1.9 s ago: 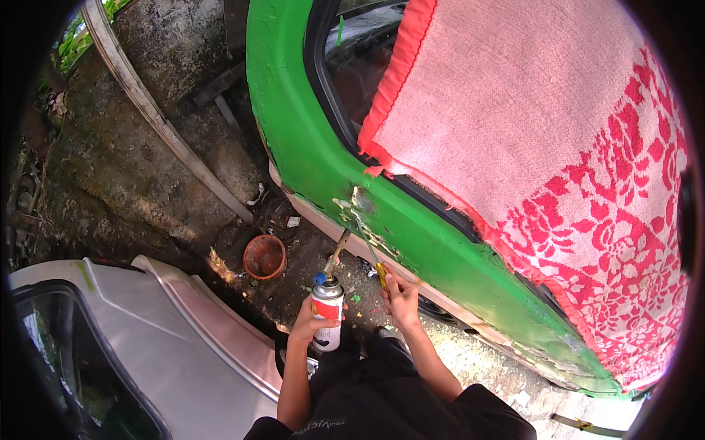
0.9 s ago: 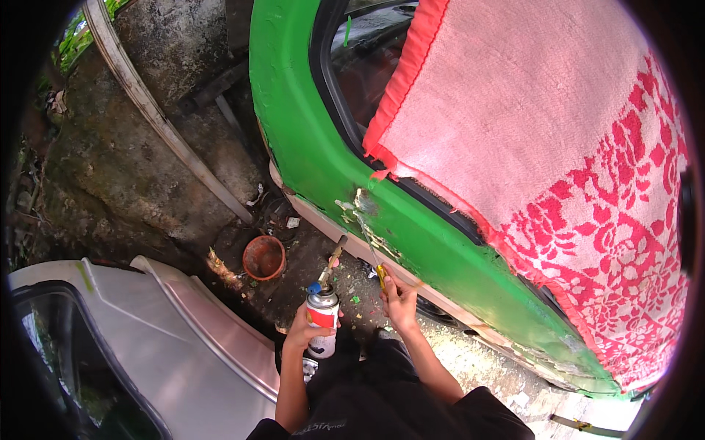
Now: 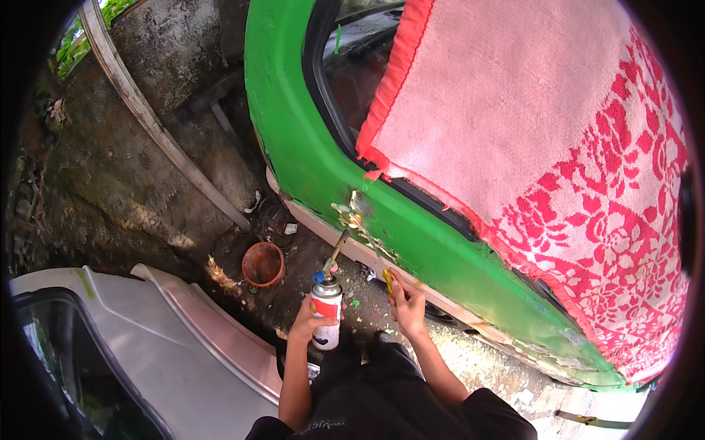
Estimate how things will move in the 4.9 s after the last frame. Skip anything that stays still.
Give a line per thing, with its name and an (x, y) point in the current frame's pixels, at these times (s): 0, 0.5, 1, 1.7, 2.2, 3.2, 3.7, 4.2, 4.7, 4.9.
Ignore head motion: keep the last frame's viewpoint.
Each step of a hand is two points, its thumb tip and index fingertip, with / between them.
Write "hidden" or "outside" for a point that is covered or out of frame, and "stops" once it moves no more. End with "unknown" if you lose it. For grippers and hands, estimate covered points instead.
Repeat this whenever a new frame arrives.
red and white gas canister torch: (326, 308) (318, 317) (318, 325) (326, 323) (326, 327) (347, 315) (352, 316) (351, 315) (358, 317) (366, 323)
yellow-handled screwdriver: (386, 271) (383, 268) (380, 265) (385, 261) (392, 274) (410, 286) (416, 288) (421, 297) stops
left hand: (336, 324)/(336, 295) (330, 335)/(327, 306) (332, 338)/(327, 309) (339, 339)/(334, 309) (341, 344)/(336, 314) (358, 328)/(355, 301) (363, 327)/(360, 302) (362, 326)/(361, 301) (366, 331)/(367, 306) (375, 334)/(375, 310)
right hand: (394, 282)/(389, 270) (391, 279)/(387, 270) (389, 278)/(385, 266) (395, 274)/(391, 262) (400, 284)/(394, 277) (420, 298)/(413, 291) (426, 299)/(418, 302) (428, 310)/(424, 305) (427, 309)/(423, 305) (432, 313)/(427, 307)

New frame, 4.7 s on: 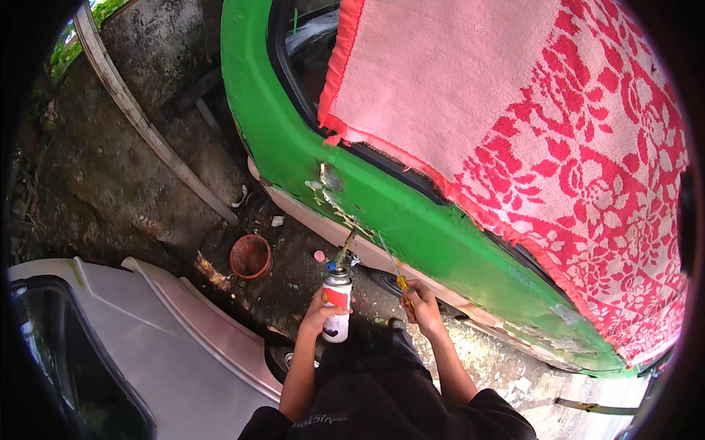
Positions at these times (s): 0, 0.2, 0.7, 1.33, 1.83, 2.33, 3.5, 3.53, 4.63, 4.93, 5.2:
red and white gas canister torch: (337, 299) (346, 305) (358, 311) (361, 313) (362, 315) (362, 316) (375, 326) (374, 324) (369, 321) stops
yellow-handled screwdriver: (399, 275) (404, 278) (410, 279) (417, 283) (417, 286) (416, 285) (417, 282) (417, 281) (401, 275) (410, 278) (407, 278)
left hand: (346, 313)/(346, 288) (355, 316)/(355, 292) (368, 323)/(366, 298) unknown
right hand: (407, 288)/(403, 285) (412, 293)/(408, 287) (419, 292)/(413, 285) (426, 297)/(419, 292) (426, 299)/(418, 295) (425, 298)/(417, 295) (426, 291)/(418, 293) (425, 291)/(417, 292) (412, 287)/(405, 281) stops

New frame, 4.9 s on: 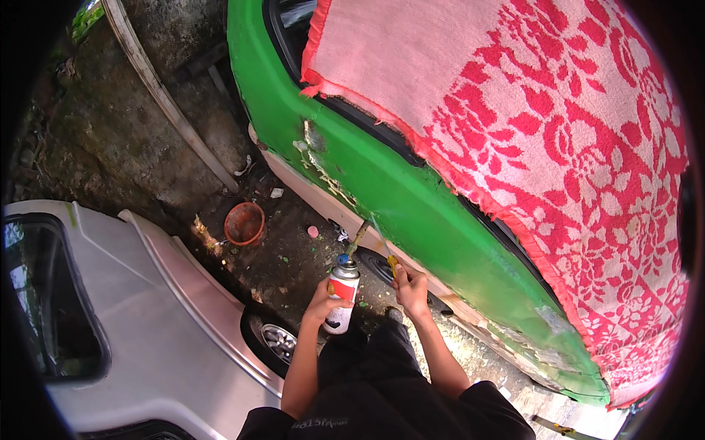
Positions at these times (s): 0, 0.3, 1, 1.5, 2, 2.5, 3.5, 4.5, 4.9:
right hand: (398, 269)/(392, 260) (395, 265)/(390, 256) (403, 270)/(396, 262) (397, 264)/(390, 258) (400, 269)/(395, 261) (397, 265)/(391, 257) (402, 273)/(395, 265) (393, 264)/(384, 269) (400, 268)/(392, 275)

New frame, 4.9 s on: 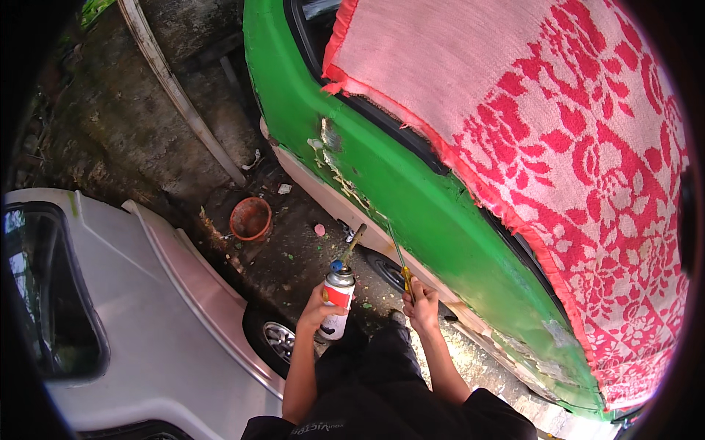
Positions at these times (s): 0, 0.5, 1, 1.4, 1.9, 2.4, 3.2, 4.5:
red and white gas canister torch: (337, 298) (339, 300) (338, 301) (344, 297) (342, 295) (324, 305) (309, 313) (328, 310)
yellow-handled screwdriver: (403, 266) (397, 262) (395, 260) (406, 268) (397, 260) (388, 251) (399, 260) (404, 265)
left hand: (346, 312)/(347, 286) (349, 314)/(349, 288) (348, 315)/(348, 288) (351, 310)/(353, 285) (351, 308)/(353, 283) (335, 318)/(331, 290) (323, 323)/(314, 295) (343, 322)/(335, 293)

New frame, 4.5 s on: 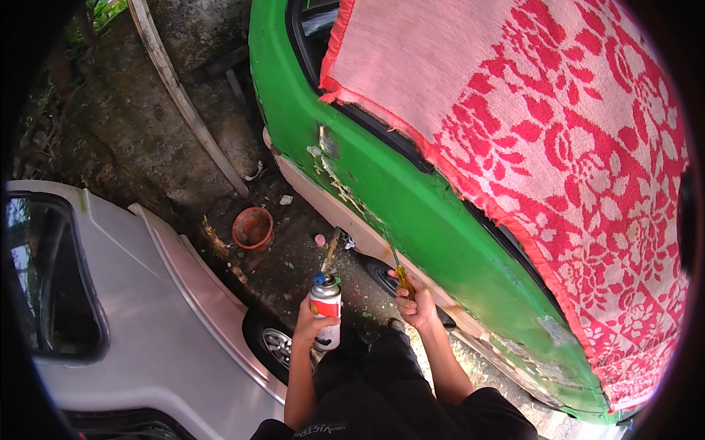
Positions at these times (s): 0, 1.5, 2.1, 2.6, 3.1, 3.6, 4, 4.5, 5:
yellow-handled screwdriver: (399, 266) (394, 258) (395, 261) (390, 256) (386, 253) (394, 261) (383, 252) (387, 261) (371, 246)
left hand: (339, 321)/(332, 293) (330, 323)/(322, 295) (329, 323)/(318, 295) (331, 323)/(321, 294) (328, 322)/(318, 294) (332, 320)/(324, 291) stops
right hand: (408, 271)/(391, 271) (402, 265)/(389, 263) (402, 268)/(389, 265) (399, 263)/(386, 261) (399, 264)/(385, 263) (402, 268)/(390, 269) (395, 265)/(383, 264) (393, 268)/(381, 265) (384, 258)/(371, 256)

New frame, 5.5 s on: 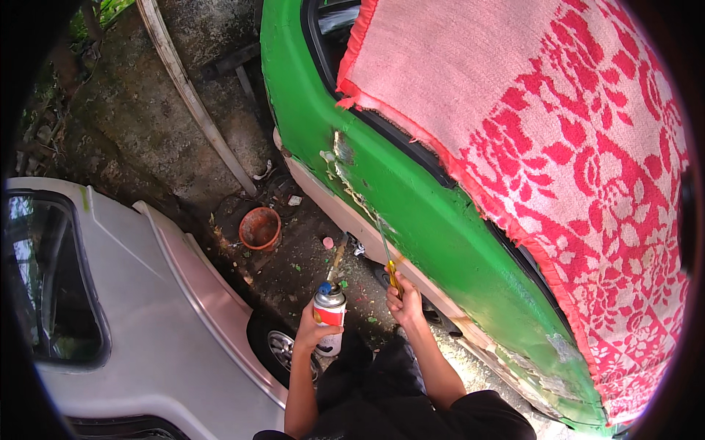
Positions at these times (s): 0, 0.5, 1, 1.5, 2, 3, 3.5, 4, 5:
red and white gas canister torch: (329, 316) (327, 316) (328, 316) (325, 314) (327, 318) (339, 305) (309, 316) (320, 316) (332, 320)
left hand: (342, 331)/(335, 301) (340, 329)/(333, 302) (341, 330)/(334, 301) (339, 329)/(332, 300) (340, 332)/(333, 303) (348, 321)/(349, 291) (323, 329)/(317, 302) (334, 331)/(328, 301) (347, 336)/(338, 305)

